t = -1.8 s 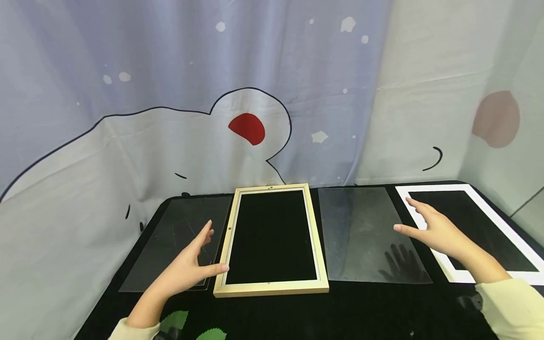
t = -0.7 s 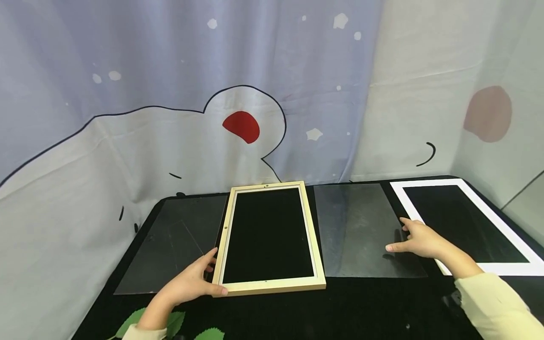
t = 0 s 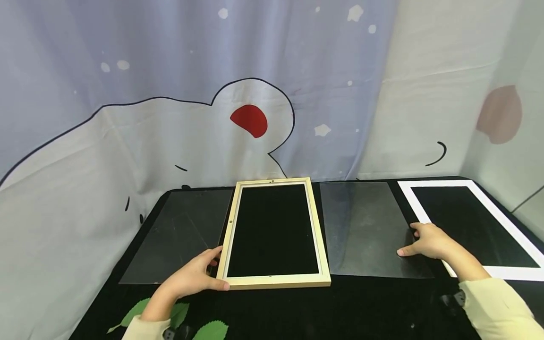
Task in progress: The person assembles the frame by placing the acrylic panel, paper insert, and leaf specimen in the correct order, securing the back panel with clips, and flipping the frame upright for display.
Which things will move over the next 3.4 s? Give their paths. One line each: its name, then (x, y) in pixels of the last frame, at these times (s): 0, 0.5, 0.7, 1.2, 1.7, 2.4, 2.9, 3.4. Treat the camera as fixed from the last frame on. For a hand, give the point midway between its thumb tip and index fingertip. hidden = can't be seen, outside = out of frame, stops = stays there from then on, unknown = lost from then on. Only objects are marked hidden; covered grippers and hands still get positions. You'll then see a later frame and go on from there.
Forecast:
right hand: (401, 237) (401, 238) (402, 238) (402, 236) (403, 234) (405, 231) (409, 231) (410, 224)

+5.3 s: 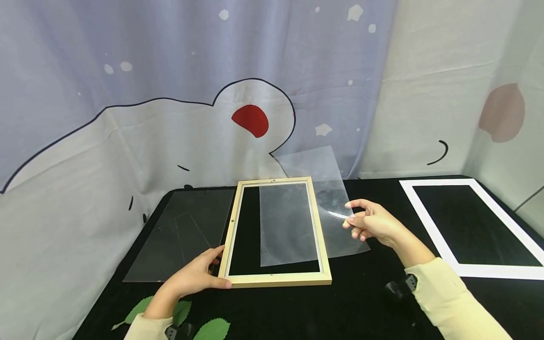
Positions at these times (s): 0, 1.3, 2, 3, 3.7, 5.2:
clear acrylic sheet: (307, 209) (275, 218) (275, 222) (275, 225) stops
right hand: (342, 212) (314, 222) (310, 226) (306, 228) stops

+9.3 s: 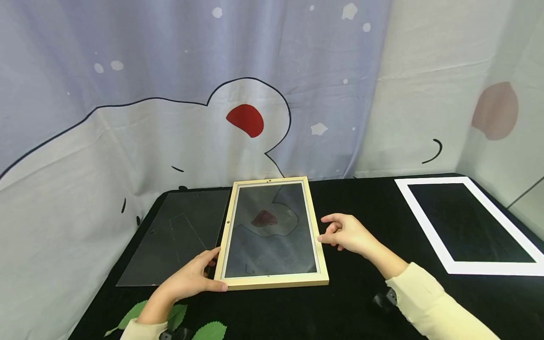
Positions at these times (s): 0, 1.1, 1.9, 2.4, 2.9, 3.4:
right hand: (316, 228) (373, 221) (421, 225) (445, 224) (462, 222) unknown

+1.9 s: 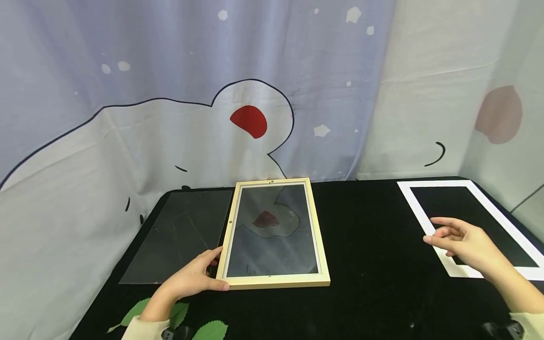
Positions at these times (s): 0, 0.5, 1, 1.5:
right hand: (423, 227) (447, 227) (464, 224) unknown

